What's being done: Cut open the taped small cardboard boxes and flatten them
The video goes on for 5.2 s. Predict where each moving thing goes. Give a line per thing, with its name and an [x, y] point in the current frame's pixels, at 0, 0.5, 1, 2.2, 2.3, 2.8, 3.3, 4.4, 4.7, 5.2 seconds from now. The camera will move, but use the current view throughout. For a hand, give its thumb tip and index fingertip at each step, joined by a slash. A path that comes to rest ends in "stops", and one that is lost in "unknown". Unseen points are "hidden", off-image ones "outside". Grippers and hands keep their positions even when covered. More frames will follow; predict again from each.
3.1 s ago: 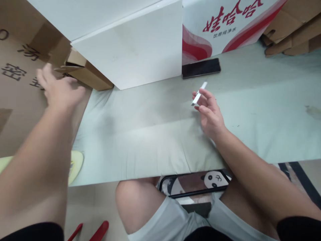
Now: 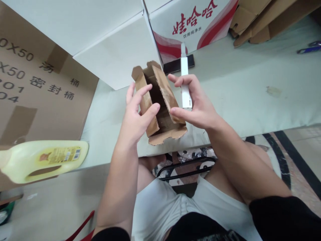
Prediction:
white utility knife: [185, 79] [191, 79] [205, 76] [191, 82] [201, 72] [208, 64] [190, 81] [209, 72] [198, 83] [190, 94]
small taped brown cardboard box: [160, 104] [157, 101] [162, 98] [168, 112] [164, 108] [155, 94] [173, 105] [168, 107] stops
left hand: [160, 107]/[153, 89] [142, 101]/[127, 77] unknown
right hand: [167, 113]/[172, 92] [173, 108]/[177, 91] [183, 93]/[190, 77] [185, 105]/[181, 95] [192, 95]/[185, 87] [194, 90]/[190, 79] [177, 113]/[179, 97] [210, 57]/[198, 66] [174, 71]/[175, 81] [168, 87]/[168, 88]

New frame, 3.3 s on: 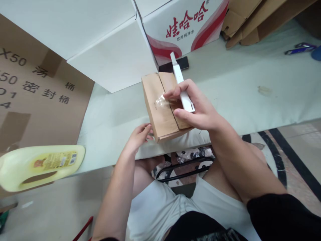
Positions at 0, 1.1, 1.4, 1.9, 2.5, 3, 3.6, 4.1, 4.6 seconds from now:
white utility knife: [181, 84] [197, 76] [188, 86] [181, 96] [176, 103] [170, 107] [172, 108] [175, 111] [178, 113]
small taped brown cardboard box: [167, 107] [163, 109] [159, 107] [160, 109] [164, 108] stops
left hand: [153, 125]/[152, 126] [171, 131]/[167, 116] [172, 131]/[168, 115] [143, 91]/[141, 85] [150, 76]/[152, 87] stops
right hand: [170, 115]/[171, 99] [195, 63]/[186, 70] [163, 76]/[166, 84] [159, 90]/[161, 91] [158, 99]/[160, 103] [155, 104]/[158, 104] [158, 105]/[160, 107] [160, 106]/[163, 109] [162, 110]/[167, 113]

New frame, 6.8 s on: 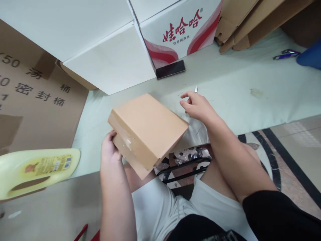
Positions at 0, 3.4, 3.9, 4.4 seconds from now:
white utility knife: [196, 92] [192, 106] stops
small taped brown cardboard box: [148, 134] [140, 169] [140, 157] [140, 146]
right hand: [181, 102]/[179, 100] [168, 149]/[152, 127] [162, 127]/[160, 104] [167, 117]/[168, 103]

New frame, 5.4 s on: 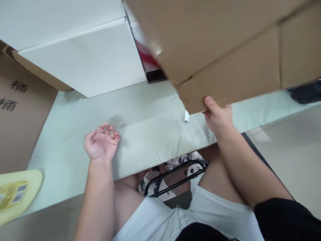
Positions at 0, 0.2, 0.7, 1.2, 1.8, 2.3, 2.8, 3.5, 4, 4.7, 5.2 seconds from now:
small taped brown cardboard box: [231, 50] [244, 46] outside [208, 29] stops
small taped brown cardboard box: [40, 72] [40, 72] [40, 72] [40, 72] [40, 72] [41, 76] [24, 93] [110, 141] [111, 132] [122, 133] [121, 136]
left hand: [95, 129]/[104, 126] [93, 130]/[103, 127] [93, 125]/[103, 124] [89, 125]/[98, 123] [35, 152]/[46, 146] [25, 157]/[35, 153] [18, 164]/[30, 160] [24, 142]/[42, 138] [53, 129]/[69, 115] [88, 126]/[79, 120] [88, 126]/[96, 120]
right hand: [204, 97]/[209, 95] [225, 89]/[240, 89] [264, 28]/[276, 15] unknown

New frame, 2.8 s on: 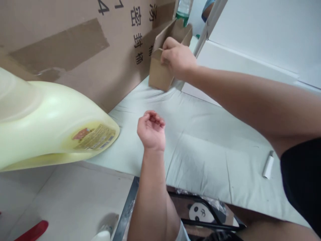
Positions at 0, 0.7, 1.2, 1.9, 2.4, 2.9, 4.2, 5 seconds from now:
white utility knife: [269, 165] [269, 165] [269, 165] [269, 165] [269, 165] [269, 165] [278, 155] outside
small taped brown cardboard box: [168, 57] [243, 157] [258, 152] [249, 154] [245, 155] [214, 114] [250, 144] [250, 145]
left hand: [148, 114]/[152, 116] [191, 109]/[190, 112] [269, 131]/[241, 114] [238, 131]/[220, 116] [227, 128]/[222, 123] [206, 114]/[204, 124] [251, 156]/[256, 143] [256, 157]/[252, 144]
right hand: [167, 61]/[163, 65] outside/[301, 229] [298, 186]/[284, 177] [273, 171]/[310, 148] [299, 185]/[285, 157] [265, 171]/[296, 145] [255, 154]/[256, 152] outside/[307, 149]

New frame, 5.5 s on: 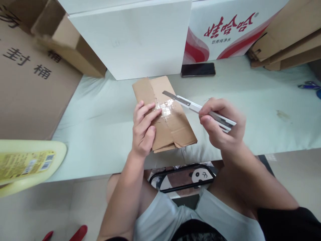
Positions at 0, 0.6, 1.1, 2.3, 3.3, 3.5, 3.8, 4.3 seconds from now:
white utility knife: [198, 109] [186, 121] [197, 126] [187, 119] [198, 122] [202, 122] [193, 125] [201, 126]
left hand: [154, 128]/[161, 111] [154, 127]/[162, 111] [156, 130]/[156, 106] [154, 127]/[157, 110] stops
right hand: [201, 117]/[198, 118] [187, 129]/[184, 127] [196, 132]/[194, 133] [187, 123]/[184, 123] [196, 125]/[194, 127] [201, 123]/[199, 128] [192, 127]/[190, 129] [198, 128]/[197, 133]

